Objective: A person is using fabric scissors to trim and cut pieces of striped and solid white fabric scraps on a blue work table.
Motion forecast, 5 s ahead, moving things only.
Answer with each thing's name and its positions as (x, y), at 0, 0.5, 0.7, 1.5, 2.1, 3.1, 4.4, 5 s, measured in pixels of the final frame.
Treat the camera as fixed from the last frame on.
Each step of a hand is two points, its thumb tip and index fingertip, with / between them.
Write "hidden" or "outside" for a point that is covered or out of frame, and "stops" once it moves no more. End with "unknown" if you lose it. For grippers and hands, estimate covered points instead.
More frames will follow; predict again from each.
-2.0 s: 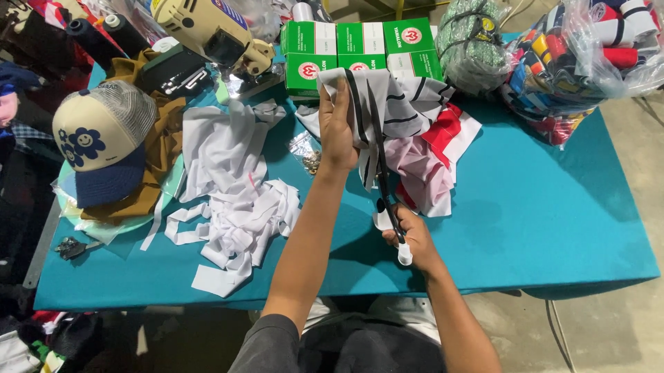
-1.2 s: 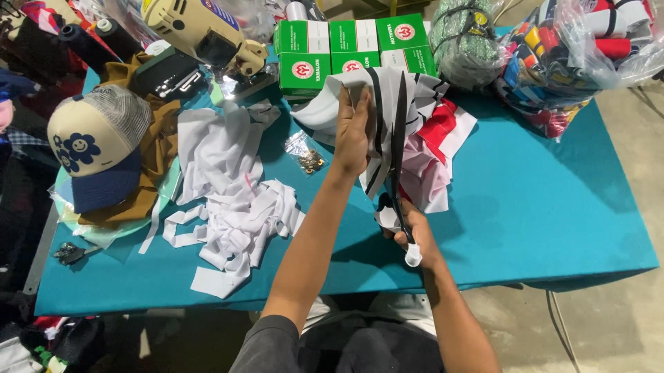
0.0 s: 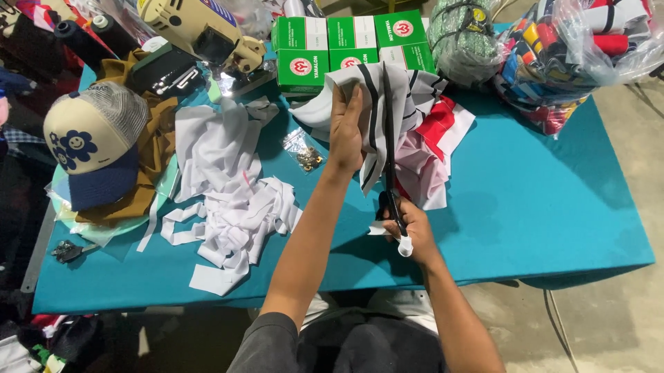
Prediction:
large black fabric scissors: (390, 174) (403, 210) (411, 204) (400, 220) (395, 216) (422, 255) (379, 224) (376, 208)
white fabric with black stripes: (371, 107) (380, 112) (375, 122) (370, 121) (367, 120) (362, 99) (351, 113) (357, 114)
left hand: (358, 96)/(347, 68) (345, 98)/(336, 84) (365, 129)/(363, 129) (336, 157)/(339, 148) (339, 151)/(344, 144) (358, 60)/(345, 93) (349, 153)/(345, 142) (364, 168)/(365, 153)
right hand: (380, 222)/(384, 219) (435, 272)/(404, 263) (429, 259)/(401, 251) (441, 286)/(398, 268) (442, 275)/(400, 268) (467, 345)/(408, 297) (408, 298)/(388, 279) (383, 255)/(378, 258)

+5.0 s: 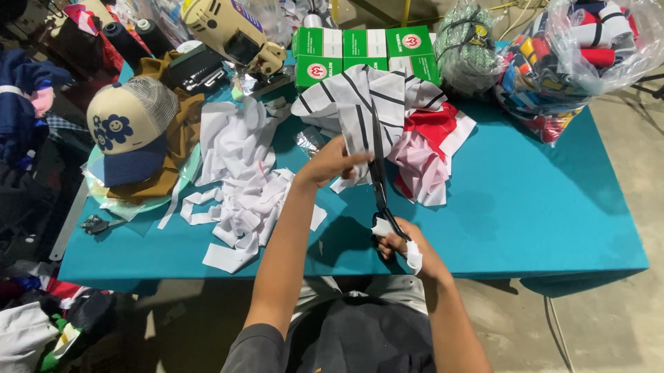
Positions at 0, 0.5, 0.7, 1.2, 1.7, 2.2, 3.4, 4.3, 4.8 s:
left hand: (371, 154)/(372, 142) (350, 120)/(358, 110) (358, 117)/(359, 118) (337, 109)/(346, 93) (335, 108)/(346, 94) (336, 109)/(347, 96) (354, 126)/(352, 103) (359, 143)/(365, 121) (355, 142)/(364, 124)
right hand: (384, 234)/(380, 238) (377, 237)/(374, 236) (373, 242)/(371, 239) (383, 252)/(376, 247) (377, 253)/(384, 249) stops

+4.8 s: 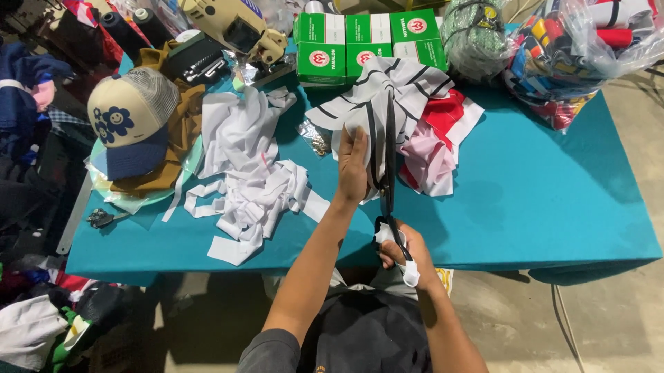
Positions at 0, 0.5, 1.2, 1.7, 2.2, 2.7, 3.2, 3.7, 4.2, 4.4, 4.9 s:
large black fabric scissors: (388, 193) (388, 192) (423, 201) (437, 185) (431, 185) (429, 189) (427, 189) (432, 194) (407, 217) (399, 220) (400, 204)
white fabric with black stripes: (380, 104) (377, 105) (379, 111) (424, 54) (401, 116) (400, 115) (407, 117) (401, 119) (406, 110) stops
left hand: (358, 133)/(368, 115) (358, 135)/(362, 113) (350, 103)/(362, 102) outside (369, 133)/(379, 136) (368, 134)/(376, 135) (366, 137)/(375, 135) (368, 143)/(372, 147) (370, 95)/(377, 89) (374, 107)/(381, 108) (378, 124)/(385, 118)
right hand: (381, 241)/(387, 243) (379, 238)/(386, 244) (436, 247)/(425, 249) (447, 228)/(427, 232) (421, 247)/(421, 238) (449, 238)/(426, 237) (439, 249)/(421, 235) (459, 242)/(421, 241) (432, 280)/(399, 263) (422, 279)/(394, 271) (412, 263)/(385, 253)

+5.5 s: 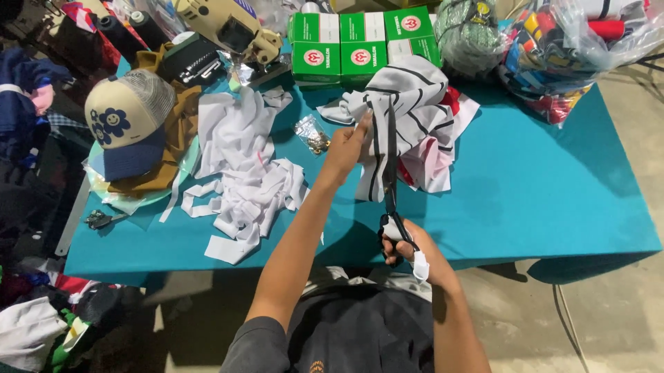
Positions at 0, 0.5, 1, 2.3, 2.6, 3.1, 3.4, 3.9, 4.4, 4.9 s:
large black fabric scissors: (391, 195) (398, 167) (388, 171) (390, 177) (394, 179) (396, 180) (395, 179) (398, 184) stops
white fabric with black stripes: (394, 112) (392, 87) (387, 105) (382, 108) (383, 110) (384, 110) (383, 110) (387, 116) stops
left hand: (370, 114)/(357, 151) (365, 31)/(378, 40) (351, 60)/(356, 50) (349, 70)/(348, 54) (362, 76)/(371, 59) (361, 79)/(359, 56) (357, 73)/(358, 52) (371, 86)/(374, 62) (372, 90)/(375, 66) (369, 97)/(370, 74)
right hand: (393, 242)/(380, 240) (402, 225)/(390, 223) (395, 229)/(384, 221) (383, 236)/(393, 234) (396, 246)/(393, 236) (392, 240)/(399, 238) (387, 240)/(399, 248) (401, 253)/(388, 237) (387, 245)/(404, 254) (397, 252)/(392, 241)

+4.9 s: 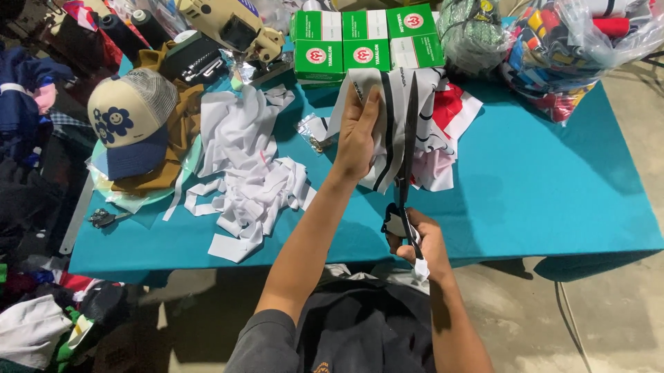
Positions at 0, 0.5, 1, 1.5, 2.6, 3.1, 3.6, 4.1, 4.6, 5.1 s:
large black fabric scissors: (403, 182) (403, 181) (403, 180) (414, 197) (431, 182) (405, 210) (397, 210) (396, 188) (390, 183) (394, 180)
white fabric with black stripes: (390, 120) (391, 123) (391, 123) (391, 125) (389, 102) stops
left hand: (374, 96)/(374, 74) (370, 102)/(377, 81) (367, 104)/(371, 79) (357, 89)/(375, 93) (375, 125)/(375, 117) (377, 103)/(378, 87) (377, 109)/(379, 92) (386, 134)/(366, 100) (365, 102)/(376, 113) (372, 110)/(372, 85)
right hand: (401, 251)/(396, 241) (388, 245)/(397, 242) (388, 238)/(407, 246) (444, 249)/(414, 252) (454, 224)/(415, 225) (421, 266)/(408, 263) (414, 266)/(399, 261) (394, 241)/(388, 242) (385, 238)/(386, 243) (388, 232)/(387, 236)

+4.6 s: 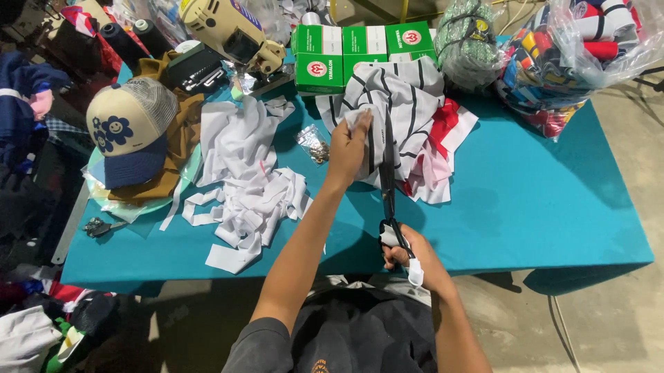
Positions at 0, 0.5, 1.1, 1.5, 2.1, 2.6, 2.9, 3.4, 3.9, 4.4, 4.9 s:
large black fabric scissors: (388, 195) (392, 191) (394, 192) (392, 193) (393, 195) (391, 205) (421, 207) (426, 175) (425, 173) (421, 183) (426, 209)
white fabric with black stripes: (390, 114) (388, 113) (390, 114) (389, 115) (389, 116) (387, 112) (387, 117) (384, 112) (404, 98) (379, 125) (390, 118)
left hand: (364, 114)/(375, 125) (371, 123)/(371, 98) (367, 120)/(365, 97) (369, 124)/(364, 102) (371, 122)/(362, 100) (354, 130)/(349, 110) (347, 101)/(360, 107) (364, 126)/(365, 116) (401, 72)/(407, 91) (370, 162)/(372, 163) (371, 92)/(380, 89)
right hand: (383, 249)/(383, 254) (387, 243)/(385, 247) (391, 248)/(383, 243) (386, 246)/(382, 242) (383, 245)/(387, 248) (398, 259)/(400, 256) (429, 250)/(421, 252) (439, 190)/(421, 206) (430, 195)/(418, 210) (460, 201)/(434, 214) (458, 268)/(405, 263)

